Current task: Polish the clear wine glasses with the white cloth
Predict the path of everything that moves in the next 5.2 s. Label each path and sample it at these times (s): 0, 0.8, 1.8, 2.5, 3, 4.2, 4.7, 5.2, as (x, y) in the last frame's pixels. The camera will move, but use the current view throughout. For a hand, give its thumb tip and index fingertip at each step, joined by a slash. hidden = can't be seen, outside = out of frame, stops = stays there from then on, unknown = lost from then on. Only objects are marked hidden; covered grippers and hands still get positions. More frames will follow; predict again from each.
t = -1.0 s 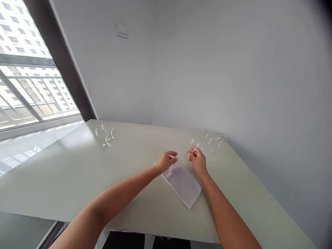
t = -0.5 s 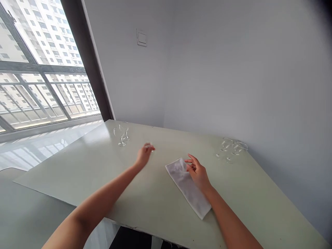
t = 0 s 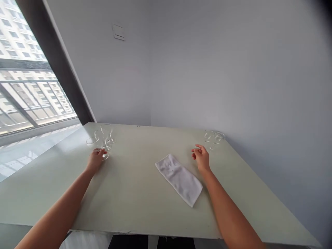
white cloth: (179, 180) (179, 180) (179, 180) (179, 180) (179, 180) (179, 180) (179, 180) (165, 167)
wide-bowled clear wine glass: hidden (195, 139) (92, 157) (93, 152) (84, 155) stops
small clear wine glass: hidden (215, 141) (215, 141) (215, 141) (216, 142) (128, 160) (105, 153) (106, 154)
left hand: (105, 149)/(106, 153) (85, 155)/(76, 151) (103, 160)/(101, 158) (103, 158)/(100, 156) (90, 164)/(89, 155) (135, 167)/(137, 166) (110, 155)/(111, 156) unknown
right hand: (195, 150)/(195, 146) (189, 144)/(190, 144) (194, 156)/(192, 155) (206, 159)/(204, 158) (210, 147)/(214, 144) (145, 182)/(142, 168) (175, 174)/(171, 173) (161, 181)/(156, 169)

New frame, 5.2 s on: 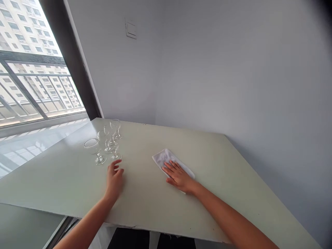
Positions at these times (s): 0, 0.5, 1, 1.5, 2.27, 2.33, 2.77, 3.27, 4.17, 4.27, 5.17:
white cloth: (171, 166) (176, 140) (232, 151) (202, 154) (191, 200) (205, 199) (226, 173) (186, 163) (164, 168) (165, 171) (177, 182)
small clear wine glass: (114, 148) (114, 148) (114, 148) (114, 148) (114, 148) (114, 148) (114, 148) (117, 148) (156, 154) (156, 154) (171, 160)
right hand: (166, 180)/(162, 168) (172, 143)/(169, 140) (224, 152)/(228, 150) (195, 156)/(197, 150) (191, 215)/(186, 194) (204, 211)/(201, 192) (222, 174)/(221, 169) (191, 154)/(191, 157) (163, 169)/(160, 157) (163, 168)/(160, 158) (175, 161)/(172, 162)

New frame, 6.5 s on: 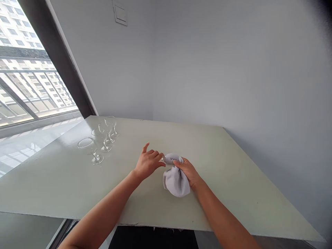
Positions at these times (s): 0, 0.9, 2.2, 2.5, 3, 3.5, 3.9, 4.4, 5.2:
white cloth: (176, 178) (180, 173) (158, 161) (164, 159) (157, 161) (144, 176) (146, 176) (152, 179) (164, 166)
small clear wine glass: (168, 160) (169, 161) (166, 148) (162, 144) (146, 148) (145, 150) (142, 148) (146, 148) (217, 136)
left hand: (165, 163)/(164, 157) (163, 163)/(161, 166) (159, 159)/(161, 152) (157, 152)/(160, 145) (151, 146)/(148, 142) (148, 144)/(150, 147) (137, 140)/(142, 140) (151, 150)/(145, 137) (168, 168)/(168, 157)
right hand: (174, 161)/(172, 161) (177, 167)/(176, 168) (157, 156)/(154, 152) (162, 156)/(157, 152) (159, 159)/(157, 161) (150, 169)/(149, 161) (151, 170)/(149, 164) (151, 156)/(152, 156) (211, 140)/(210, 141)

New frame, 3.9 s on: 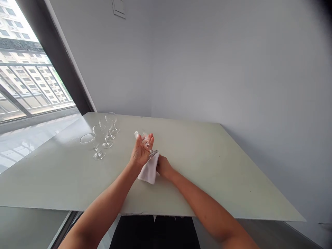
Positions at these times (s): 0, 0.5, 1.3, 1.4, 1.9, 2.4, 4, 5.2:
white cloth: (149, 169) (155, 172) (165, 160) (166, 160) (163, 156) (168, 166) (173, 177) (167, 159)
wide-bowled clear wine glass: (92, 145) (92, 145) (92, 145) (92, 145) (92, 145) (92, 145) (85, 150) (160, 141)
small clear wine glass: (146, 142) (150, 142) (215, 132) stops
left hand: (140, 135)/(145, 136) (154, 144)/(148, 133) (169, 162)/(169, 152) (169, 161)/(168, 150) (162, 155)/(161, 143) (143, 141)/(141, 138) (99, 151)/(87, 147) (159, 147)/(157, 137)
right hand: (153, 164)/(151, 159) (154, 151)/(155, 151) (209, 136)/(209, 137) (208, 136)/(209, 137) (177, 146)/(172, 150) (176, 147)/(174, 152) (196, 169)/(186, 162) (171, 146)/(166, 141)

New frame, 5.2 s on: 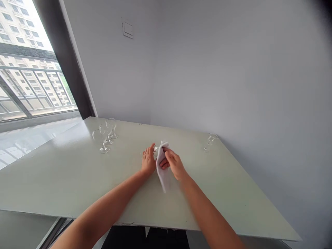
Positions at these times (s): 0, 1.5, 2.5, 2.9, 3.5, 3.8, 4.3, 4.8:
white cloth: (162, 166) (172, 166) (171, 153) (170, 157) (171, 161) (160, 170) (160, 161) (153, 171)
wide-bowled clear wine glass: (157, 149) (169, 160) (160, 153) (167, 163) (174, 151) (164, 154) (150, 152) (146, 147)
left hand: (156, 155)/(154, 144) (162, 162)/(162, 163) (150, 160)/(147, 163) (158, 166)/(161, 158) (165, 156)/(167, 150) (164, 150)/(164, 148) (151, 146)/(153, 150) (147, 144)/(143, 140)
right hand: (167, 153)/(163, 149) (174, 163)/(170, 164) (164, 168)/(162, 159) (172, 154)/(168, 156) (171, 156)/(167, 156) (165, 160)/(162, 164) (158, 170)/(153, 162) (159, 162)/(157, 166)

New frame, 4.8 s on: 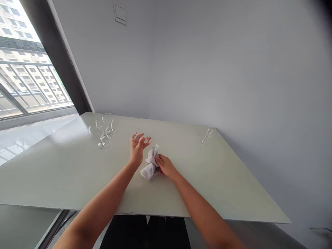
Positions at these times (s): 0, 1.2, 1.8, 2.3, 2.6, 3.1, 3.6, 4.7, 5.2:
white cloth: (150, 165) (158, 164) (158, 165) (158, 159) (164, 156) (171, 155) (158, 161) (164, 162) (160, 162)
clear wine glass: (98, 135) (98, 135) (98, 135) (98, 135) (95, 134) (133, 135) (150, 149) (161, 150) (160, 152)
wide-bowled clear wine glass: (142, 140) (200, 134) stops
left hand: (143, 137)/(139, 134) (165, 158)/(163, 151) (158, 150)/(159, 148) (109, 135)/(93, 136) (107, 135)/(88, 135) (136, 138)/(128, 132) (154, 149)/(153, 141) (161, 154)/(158, 150) (158, 155)/(155, 153)
right hand: (157, 155)/(155, 159) (196, 138)/(194, 139) (175, 144)/(176, 153) (167, 149)/(168, 155) (173, 147)/(173, 147) (178, 145)/(181, 144) (158, 157)/(157, 146) (165, 156)/(163, 155) (164, 157)/(162, 155)

